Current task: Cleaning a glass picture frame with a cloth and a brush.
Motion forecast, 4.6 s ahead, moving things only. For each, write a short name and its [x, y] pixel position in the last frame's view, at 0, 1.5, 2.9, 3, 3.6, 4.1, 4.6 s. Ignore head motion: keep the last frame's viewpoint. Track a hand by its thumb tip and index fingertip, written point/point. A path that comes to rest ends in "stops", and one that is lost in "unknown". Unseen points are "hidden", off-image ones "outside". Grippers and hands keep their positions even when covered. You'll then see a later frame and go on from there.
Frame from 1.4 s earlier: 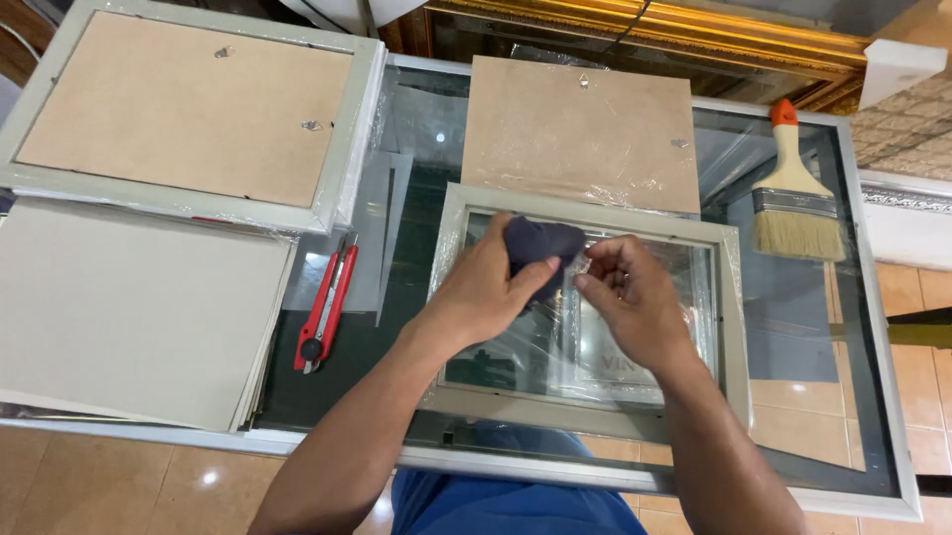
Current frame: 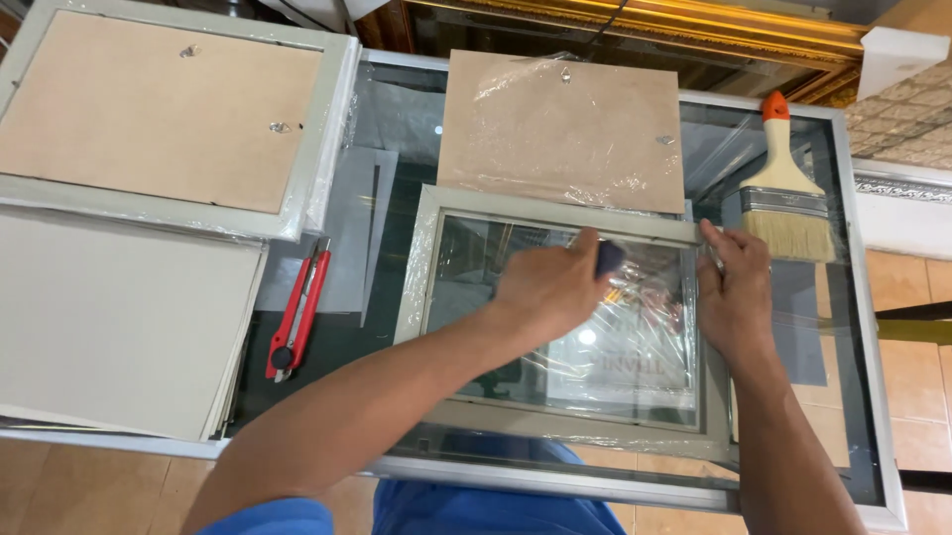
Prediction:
dark navy cloth: [605, 259] [477, 247] [573, 270] [605, 281] [475, 247] [577, 263] [544, 278]
left hand: [605, 274]/[582, 264] [480, 267]/[453, 256] [577, 288]/[552, 275] [604, 299]/[581, 283] [483, 264]/[451, 258] [572, 283]/[552, 272] [547, 296]/[529, 287]
right hand: [702, 264]/[702, 224] [707, 264]/[706, 226] [714, 262]/[712, 224] [714, 262]/[712, 224] [595, 489]/[630, 520] [699, 252]/[700, 225] [706, 258]/[695, 224]

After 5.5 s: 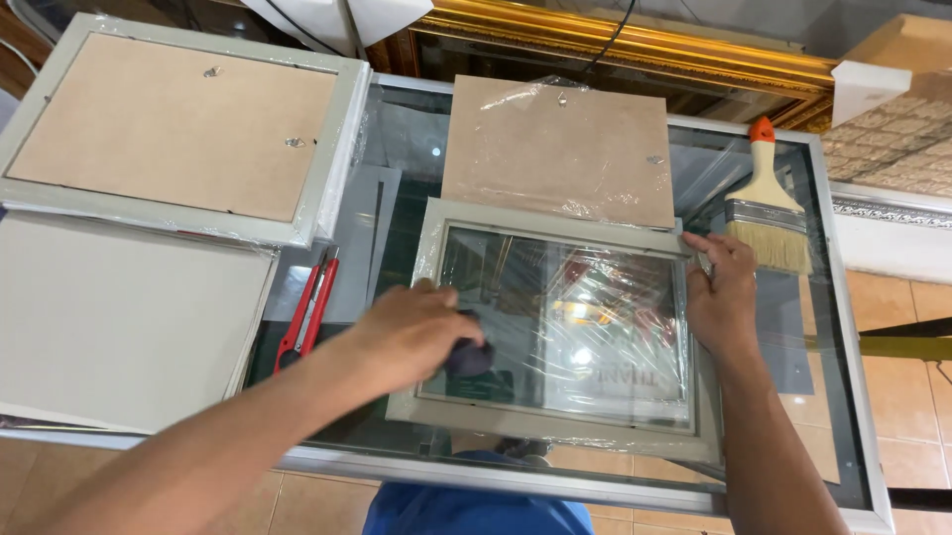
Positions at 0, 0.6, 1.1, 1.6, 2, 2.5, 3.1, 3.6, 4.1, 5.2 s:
dark navy cloth: [467, 352] [659, 367] [520, 332] [571, 289] [564, 261] [703, 268] [674, 414] [644, 280] [616, 268] [455, 240]
left hand: [431, 346]/[468, 344] [647, 346]/[660, 357] [493, 326]/[526, 327] [554, 305]/[558, 284] [554, 280]/[534, 260] [678, 278]/[668, 267] [660, 437]/[660, 411] [624, 337]/[607, 248] [434, 198]/[431, 197] [425, 200]/[432, 199]
right hand: [694, 271]/[683, 235] [696, 268]/[686, 233] [697, 271]/[684, 236] [695, 270]/[683, 233] [703, 266]/[685, 233] [725, 268]/[695, 236] [705, 264]/[691, 236] [640, 290]/[657, 234] [609, 280]/[625, 251] [460, 261]/[454, 228]

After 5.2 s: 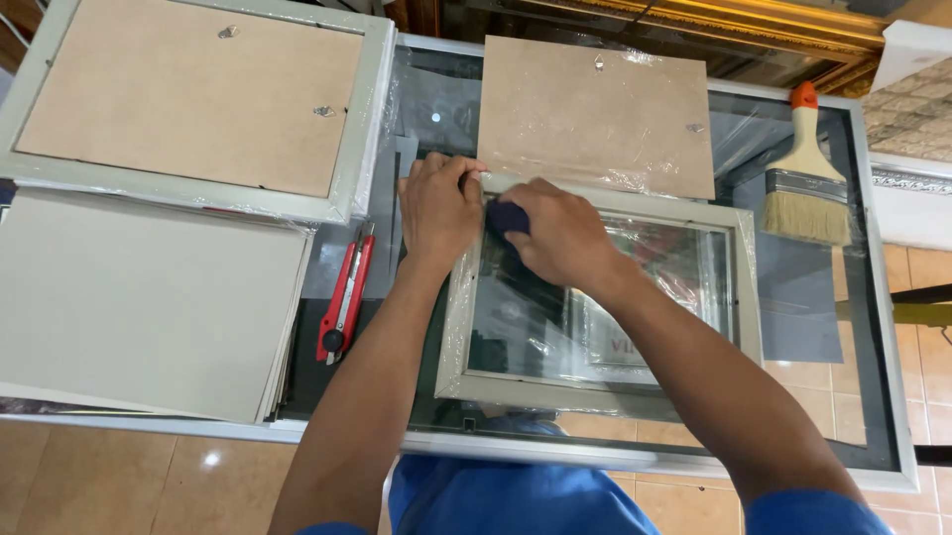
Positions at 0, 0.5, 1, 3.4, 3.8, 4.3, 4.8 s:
dark navy cloth: [507, 220] [497, 340] [637, 330] [563, 257] [688, 262] [489, 231] [531, 230]
left hand: [474, 177]/[481, 175] [474, 174]/[477, 173] [481, 178]/[474, 178] [687, 457]/[648, 501] [478, 184]/[471, 174] [473, 187]/[471, 181] [490, 182]/[473, 179]
right hand: [513, 242]/[505, 207] [504, 364]/[485, 327] [631, 351]/[637, 316] [565, 277]/[578, 251] [685, 274]/[690, 243] [512, 250]/[494, 222] [551, 252]/[528, 228]

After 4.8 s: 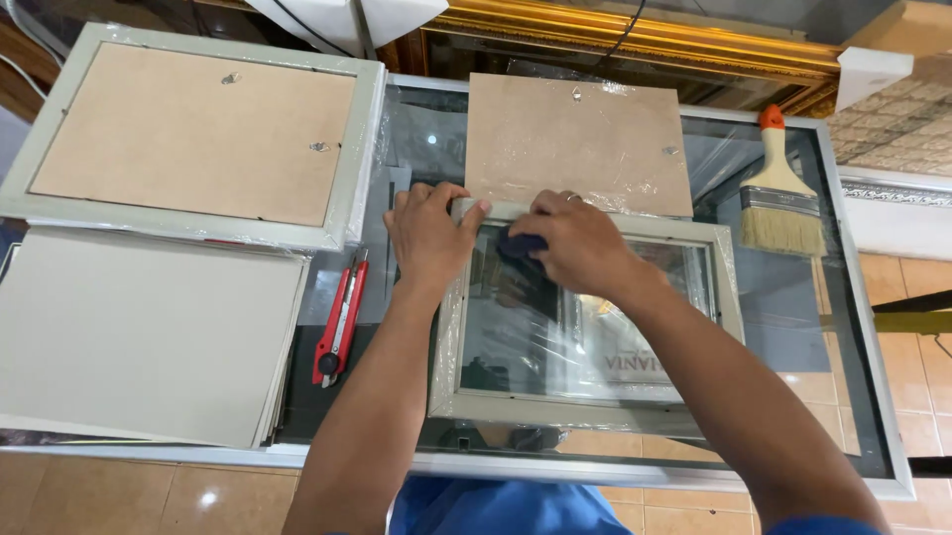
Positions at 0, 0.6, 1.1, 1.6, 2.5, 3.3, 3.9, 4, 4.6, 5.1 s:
dark navy cloth: [522, 248] [586, 248] [609, 274] [700, 264] [693, 271] [611, 317] [720, 313] [678, 315] [708, 287] [490, 249]
right hand: [542, 268]/[519, 246] [592, 269]/[574, 244] [611, 285]/[616, 259] [691, 272]/[699, 259] [686, 293]/[693, 256] [627, 343]/[619, 307] [721, 325]/[714, 301] [677, 333]/[673, 303] [693, 295]/[711, 271] [512, 259]/[489, 236]

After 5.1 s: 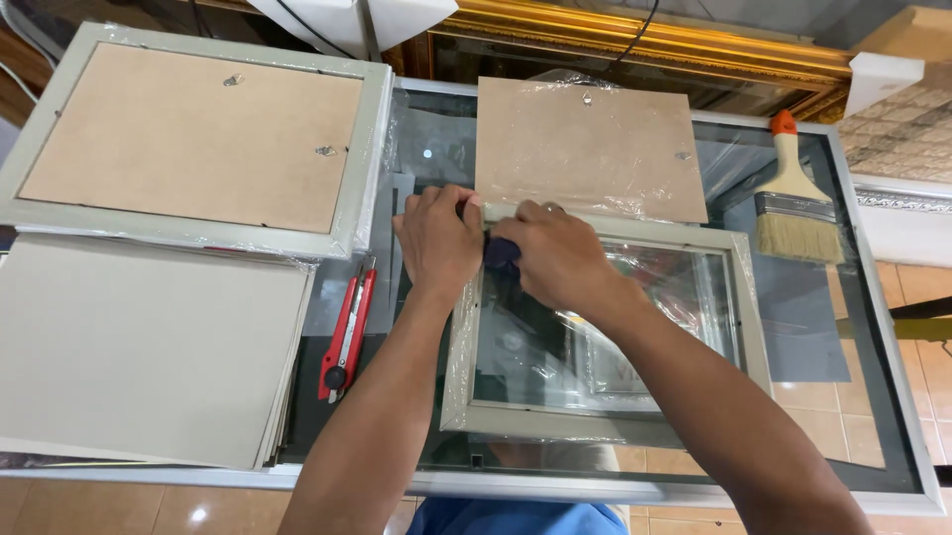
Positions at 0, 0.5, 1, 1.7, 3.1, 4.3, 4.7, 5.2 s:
dark navy cloth: [501, 254] [505, 318] [688, 266] [672, 377] [739, 327] [546, 264] [634, 267] [496, 300]
right hand: [524, 264]/[500, 241] [525, 335]/[509, 314] [692, 275]/[689, 254] [685, 401]/[661, 366] [724, 335]/[730, 311] [558, 277]/[563, 258] [638, 279]/[642, 259] [517, 320]/[500, 302]

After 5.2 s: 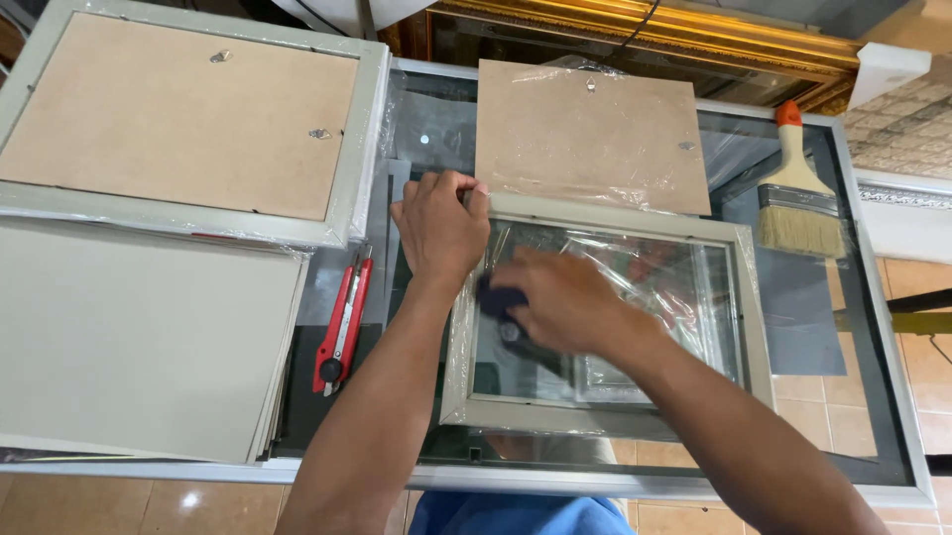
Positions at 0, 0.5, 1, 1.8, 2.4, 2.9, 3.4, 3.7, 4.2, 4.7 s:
dark navy cloth: [498, 296] [503, 236] [722, 264] [730, 267] [727, 276] [726, 272] [727, 273] stops
left hand: [482, 192]/[472, 194] [476, 180]/[469, 194] [493, 194]/[475, 192] [492, 196]/[474, 196] [492, 197]/[474, 196] [490, 198]/[474, 197] [492, 197]/[474, 197] [493, 197]/[475, 196] [493, 199]/[476, 195] [504, 208]/[478, 196]
right hand: [520, 317]/[502, 298] [516, 252]/[508, 232] [726, 269]/[721, 251] [735, 267]/[733, 254] [732, 274]/[729, 260] [727, 271]/[726, 261] [729, 272]/[727, 261] [730, 272]/[729, 262] stops

